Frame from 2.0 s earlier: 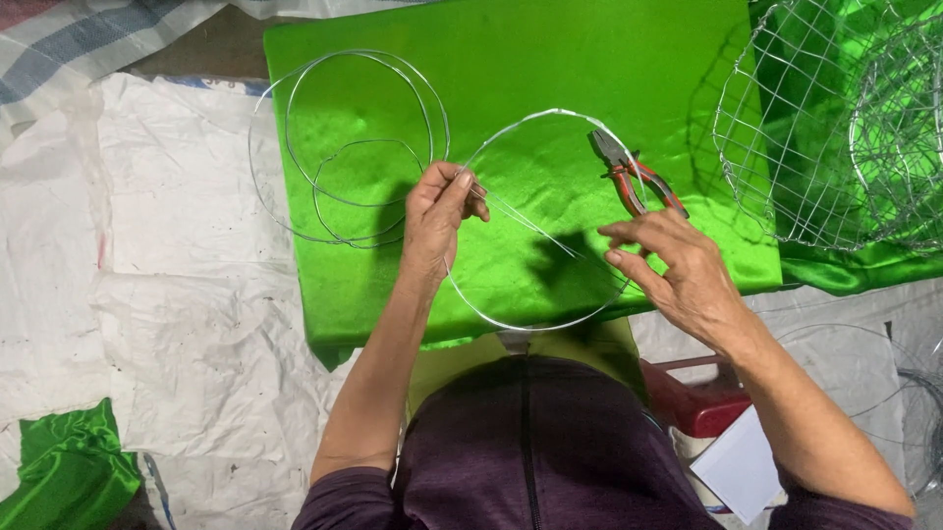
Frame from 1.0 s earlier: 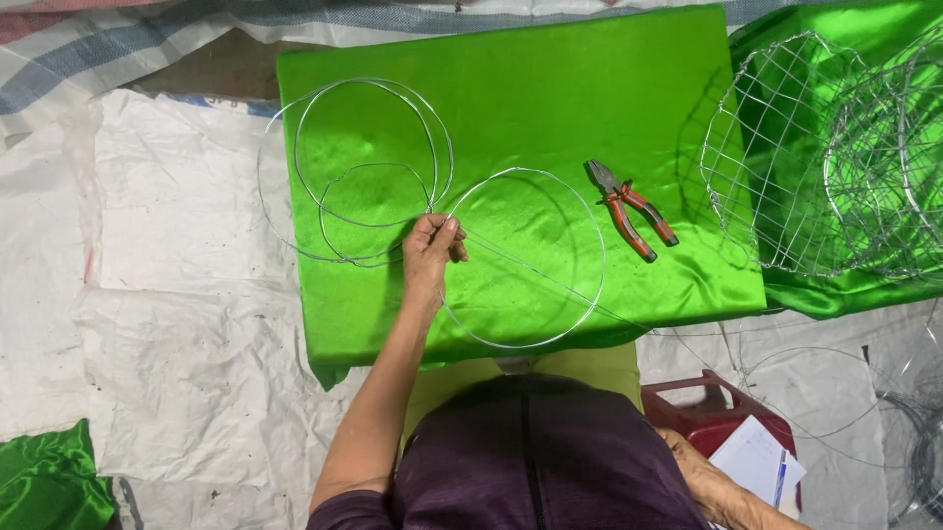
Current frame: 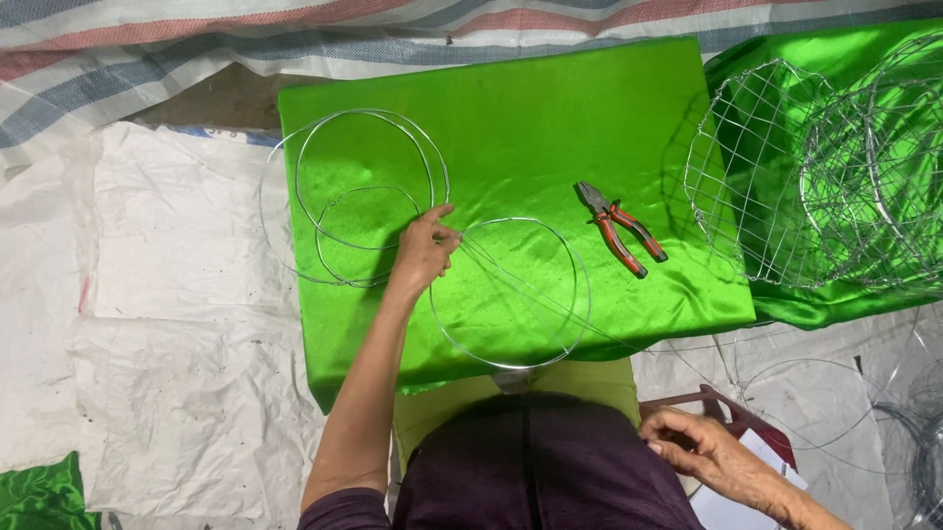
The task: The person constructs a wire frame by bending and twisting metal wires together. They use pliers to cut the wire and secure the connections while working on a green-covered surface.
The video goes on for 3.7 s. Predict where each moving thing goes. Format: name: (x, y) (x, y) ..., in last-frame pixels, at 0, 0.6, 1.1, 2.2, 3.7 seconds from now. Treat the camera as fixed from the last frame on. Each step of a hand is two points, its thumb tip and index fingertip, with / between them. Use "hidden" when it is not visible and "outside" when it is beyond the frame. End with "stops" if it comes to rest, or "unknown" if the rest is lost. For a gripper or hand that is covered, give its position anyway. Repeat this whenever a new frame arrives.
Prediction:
wire hoop with cross wires: (508, 293) (517, 262) (531, 279) (546, 296) (546, 296)
left hand: (458, 241)/(451, 207) (444, 209)/(476, 194) (468, 240)/(487, 216) (647, 470)/(642, 465) (643, 462)/(615, 461)
right hand: (647, 445)/(644, 449) (659, 473)/(669, 483) (659, 469)/(646, 464) unknown

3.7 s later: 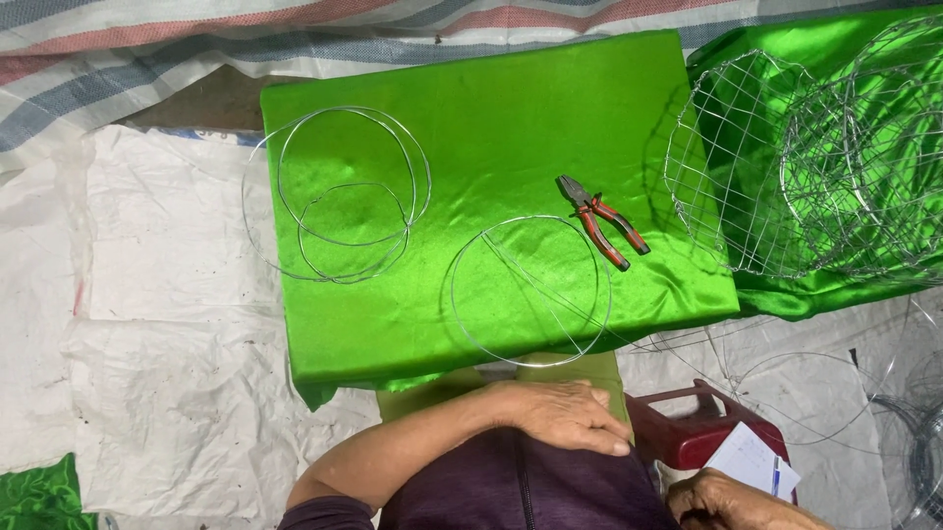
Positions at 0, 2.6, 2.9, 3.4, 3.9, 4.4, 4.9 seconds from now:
wire hoop with cross wires: (530, 290) (530, 290) (530, 290) (530, 290) (530, 290) (533, 289) (531, 261)
left hand: (623, 452)/(598, 452) (671, 460)/(650, 457) (670, 457)/(638, 452) (664, 449)/(656, 455) (662, 446)/(647, 458) (545, 327)/(536, 336) (480, 202)/(489, 201)
right hand: (690, 506)/(679, 528) (605, 522)/outside (676, 486)/(654, 485) (653, 387)/(612, 350) (553, 315)/(511, 292) (522, 249)/(545, 246) (509, 241)/(512, 244)

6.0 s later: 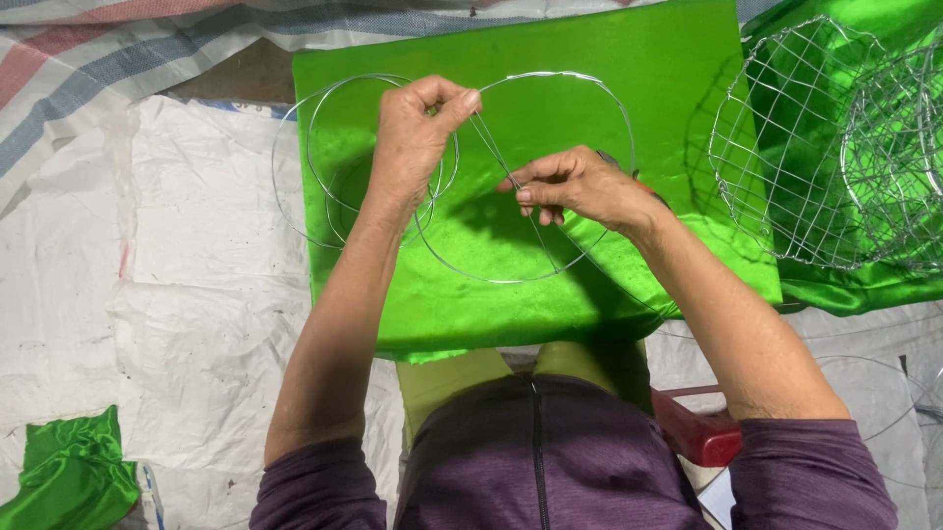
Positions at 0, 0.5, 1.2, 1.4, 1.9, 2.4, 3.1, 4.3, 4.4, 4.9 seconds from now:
wire hoop with cross wires: (525, 177) (500, 149) (480, 131) (477, 123) (482, 107) (482, 110) (488, 112) (472, 114) stops
left hand: (478, 95)/(471, 107) (437, 71)/(430, 82) (392, 64)/(393, 74) (384, 63)/(386, 75) (374, 64)/(380, 70) (383, 69)/(380, 71) (384, 69)/(381, 78) (388, 69)/(366, 68) stops
right hand: (521, 196)/(504, 187) (596, 165)/(600, 138) (569, 232)/(552, 228) (560, 232)/(538, 220) (547, 195)/(535, 211) (550, 194)/(547, 208) (555, 189)/(560, 203) (544, 194)/(549, 208) stops

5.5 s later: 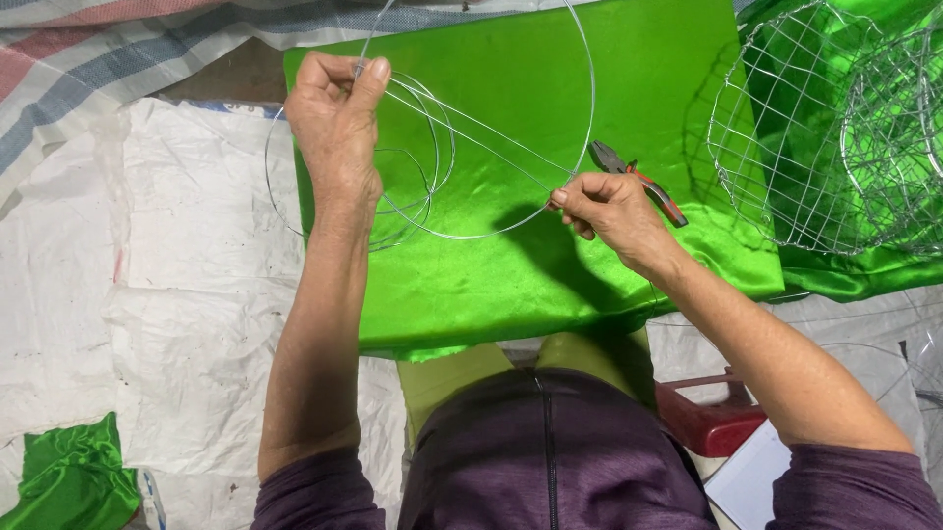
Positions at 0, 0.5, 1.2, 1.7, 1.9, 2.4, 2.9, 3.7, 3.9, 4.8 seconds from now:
wire hoop with cross wires: (476, 110) (473, 114) (476, 127) (475, 126) (472, 126) (476, 123) (494, 116) (575, 136) (628, 179) (733, 297)
left hand: (387, 63)/(363, 68) (384, 75)/(359, 81) (353, 84)/(351, 97) (362, 85)/(352, 92) (365, 88)/(354, 94) (365, 80)/(358, 91) (387, 89)/(379, 98) (477, 213)/(464, 215) (525, 276)/(520, 278) (702, 446)/(680, 407)
right hand: (555, 196)/(555, 210) (554, 195)/(559, 208) (557, 210)/(560, 225) (557, 206)/(563, 219) (554, 201)/(559, 215) (556, 199)/(556, 211) (562, 190)/(561, 197) (581, 169)/(580, 177) (598, 165)/(597, 177) (630, 175)/(622, 173)

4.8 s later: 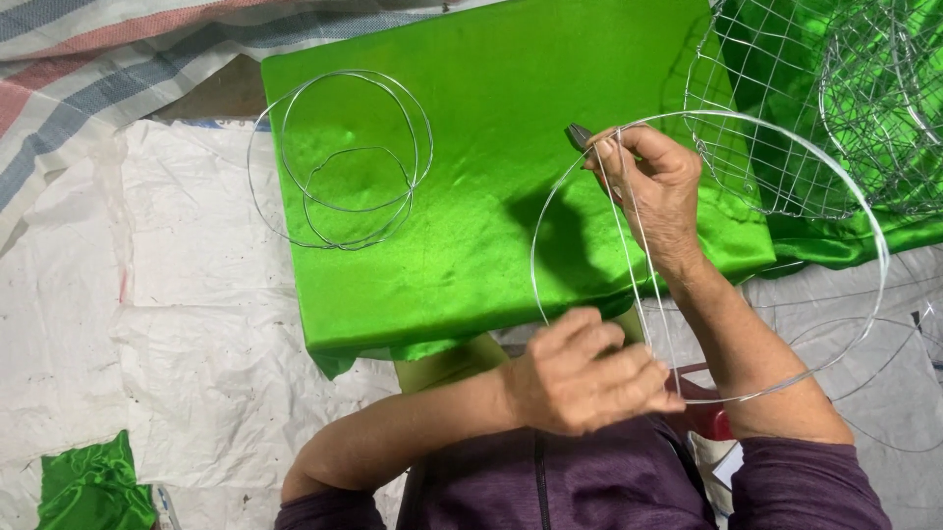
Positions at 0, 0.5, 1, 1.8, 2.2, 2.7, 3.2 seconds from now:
wire hoop with cross wires: (707, 256) (707, 268) (696, 280) (655, 280) (659, 229) (556, 134) (524, 119)
left hand: (684, 409)/(659, 370) (651, 261)/(565, 144) (599, 189)/(580, 152) (587, 197)/(577, 182) (547, 156)/(542, 156) (446, 91)/(437, 94) (422, 85)/(412, 88)
right hand: (599, 144)/(592, 144) (595, 157)/(589, 156) (584, 157)/(581, 165) (570, 163)/(565, 161) (566, 159)/(552, 139) (603, 256)/(561, 210) (569, 241)/(547, 230)

